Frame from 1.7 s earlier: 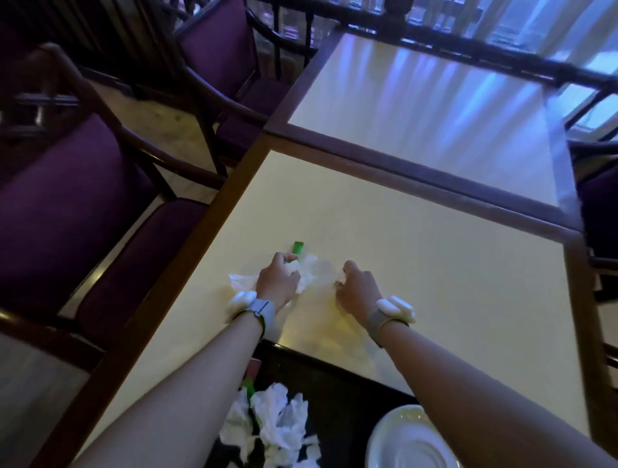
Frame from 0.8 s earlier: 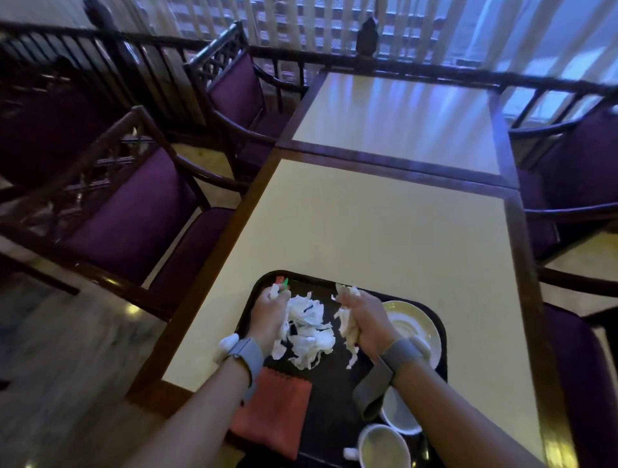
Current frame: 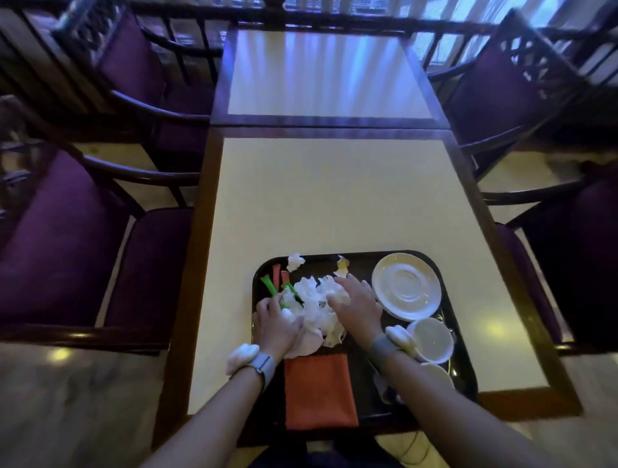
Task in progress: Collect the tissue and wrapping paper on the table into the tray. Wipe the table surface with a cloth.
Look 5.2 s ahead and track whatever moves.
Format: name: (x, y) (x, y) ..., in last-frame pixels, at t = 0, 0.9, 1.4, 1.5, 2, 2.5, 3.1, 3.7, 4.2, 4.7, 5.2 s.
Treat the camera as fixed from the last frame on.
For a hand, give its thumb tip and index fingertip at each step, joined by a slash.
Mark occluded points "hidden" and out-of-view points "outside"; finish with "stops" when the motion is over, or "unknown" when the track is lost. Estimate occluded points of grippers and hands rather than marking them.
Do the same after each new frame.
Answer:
orange cloth: (320, 391) (318, 391) (348, 384) (354, 381) (380, 309) (415, 196) (455, 198) (430, 211) (321, 211) (242, 233) (235, 236)
left hand: (301, 316)/(279, 293) (293, 371)/(254, 342) (289, 376)/(255, 344) (286, 374)/(256, 344) (359, 280)/(352, 250) (440, 165)/(409, 166) (469, 156)/(467, 167) (434, 177)/(449, 189) (279, 192)/(292, 201) (203, 229)/(197, 227) (181, 254)/(191, 267)
right hand: (329, 296)/(335, 278) (332, 382)/(347, 367) (359, 379)/(357, 372) (364, 374)/(361, 366) (394, 290)/(382, 276) (426, 158)/(436, 134) (475, 138)/(437, 162) (458, 155)/(403, 172) (362, 169)/(343, 197) (278, 219)/(277, 219) (218, 252)/(207, 239)

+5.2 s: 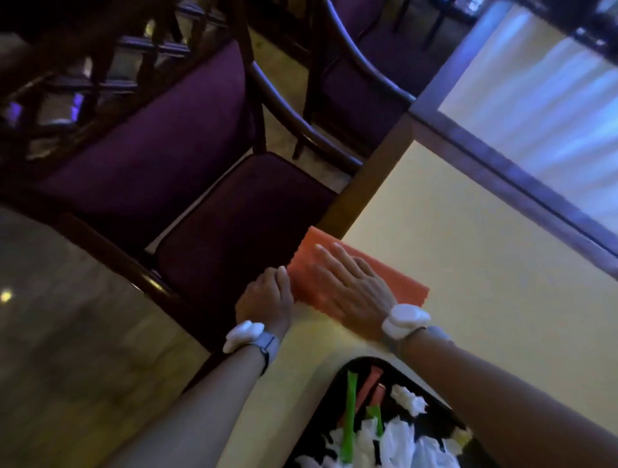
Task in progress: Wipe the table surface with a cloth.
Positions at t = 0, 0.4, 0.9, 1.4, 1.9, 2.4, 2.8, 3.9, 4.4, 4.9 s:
orange cloth: (352, 285) (356, 255) (390, 218) (381, 311) (380, 286) (390, 240) (407, 194) (460, 206) (413, 317) (463, 326)
left hand: (280, 267)/(279, 283) (286, 268)/(280, 284) (289, 271)/(279, 283) (293, 271)/(278, 283) (295, 272)/(281, 287) (303, 238)/(301, 255) (353, 182)/(340, 195) (354, 182)/(339, 195) (355, 182)/(334, 196) (380, 204)/(375, 180)
right hand: (322, 296)/(318, 265) (321, 253)/(315, 222) (364, 192)/(375, 172) (348, 303)/(342, 271) (344, 272)/(347, 241) (358, 216)/(364, 189) (375, 177)/(375, 151) (446, 179)/(461, 162) (383, 311)/(375, 282) (430, 308)/(429, 278)

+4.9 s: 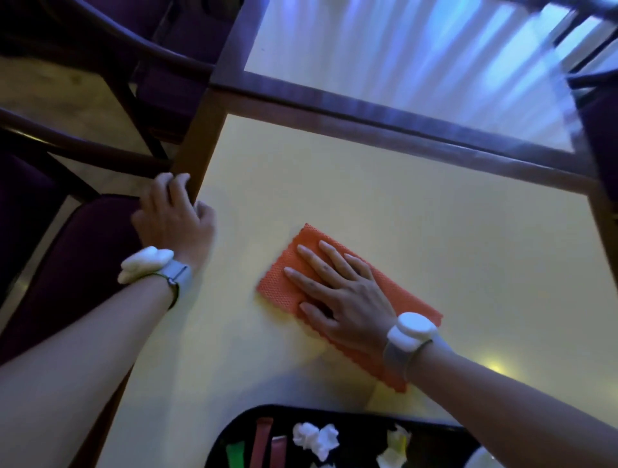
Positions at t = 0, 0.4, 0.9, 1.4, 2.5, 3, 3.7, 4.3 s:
orange cloth: (348, 304) (348, 198) (364, 162) (402, 221) (461, 245) (481, 189) (486, 311) (528, 354)
left hand: (200, 207)/(181, 182) (274, 189)/(253, 177) (280, 195)/(252, 175) (281, 198)/(254, 176) (376, 211)/(345, 183) (374, 210)/(345, 183) (376, 216)/(347, 189) (377, 213)/(345, 190)
right hand: (305, 303)/(290, 268) (312, 190)/(301, 161) (328, 152)/(320, 126) (365, 206)/(361, 176) (427, 234)/(412, 207) (452, 171)/(444, 148) (453, 299)/(442, 265) (489, 341)/(472, 306)

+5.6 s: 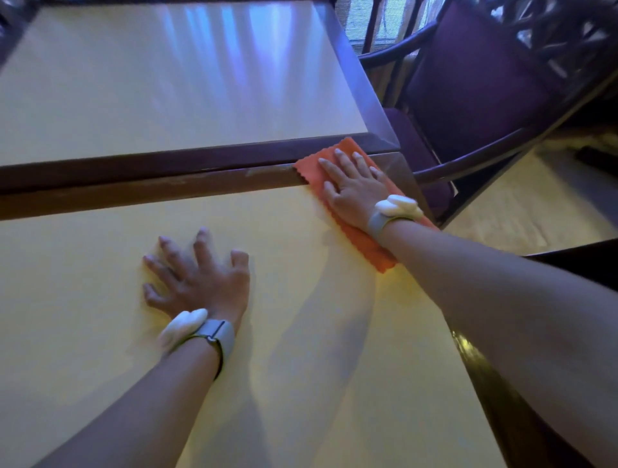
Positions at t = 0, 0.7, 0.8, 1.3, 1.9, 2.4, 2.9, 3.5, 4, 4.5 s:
orange cloth: (363, 201) (397, 194) (398, 194) (361, 254) (386, 443) (407, 298) (434, 435) outside outside outside
left hand: (234, 256)/(206, 239) (234, 257)/(204, 239) (235, 256)/(205, 239) (238, 256)/(206, 241) (256, 264)/(226, 247) (294, 297)/(257, 270) (305, 301)/(256, 272) outside outside outside
right hand: (327, 182)/(324, 157) (380, 167)/(389, 148) (381, 167)/(391, 147) (324, 234)/(332, 200) (333, 457)/(323, 399) (385, 279)/(391, 245) (431, 422)/(459, 382) outside outside outside

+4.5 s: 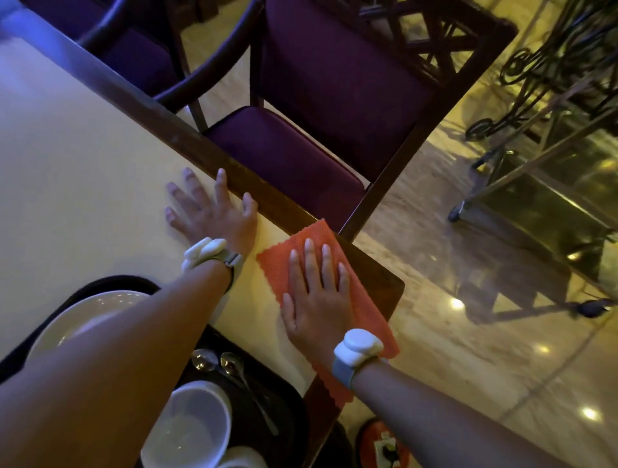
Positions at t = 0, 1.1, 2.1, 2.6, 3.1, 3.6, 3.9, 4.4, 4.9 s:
orange cloth: (326, 304) (301, 244) (301, 244) (301, 244) (301, 244) (301, 244) (316, 261) (269, 253) (214, 285)
black serving tray: (154, 391) (154, 391) (146, 413) (56, 353) outside outside stops
left hand: (243, 199)/(217, 178) outside outside outside outside outside outside outside outside
right hand: (287, 296)/(300, 255) (212, 331)/(211, 316) (136, 301)/(171, 311) (7, 213)/(44, 231) outside (42, 231)/(77, 214) (230, 274)/(232, 242) (206, 271)/(192, 235) (142, 305)/(123, 270)

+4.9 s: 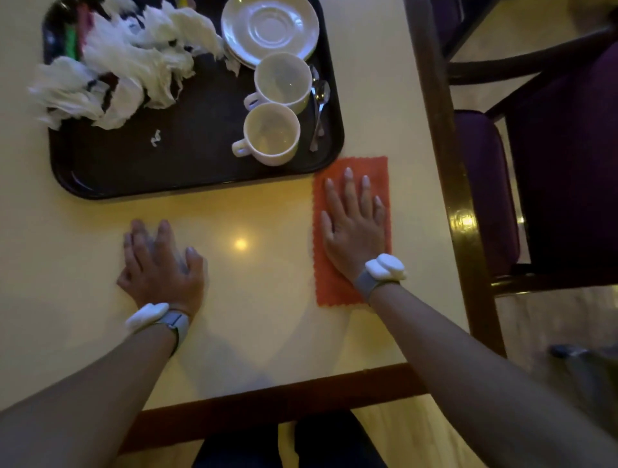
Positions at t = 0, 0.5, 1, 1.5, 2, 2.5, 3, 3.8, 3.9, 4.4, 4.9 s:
orange cloth: (351, 232) (407, 318) (409, 299) (321, 246) (325, 312) (330, 329) (285, 243) (91, 211) (80, 193) (54, 114) (61, 198)
left hand: (189, 249)/(163, 225) (188, 251)/(160, 225) (187, 251)/(159, 225) (184, 249)/(158, 226) (189, 252)/(162, 226) (174, 296)/(167, 265) (15, 321)/outside (18, 312)/outside stops
right hand: (327, 215)/(332, 182) (387, 307)/(397, 271) (390, 283)/(408, 251) (289, 233)/(296, 199) (293, 311)/(297, 274) (285, 339)/(301, 302) (221, 252)/(229, 211) outside outside outside outside

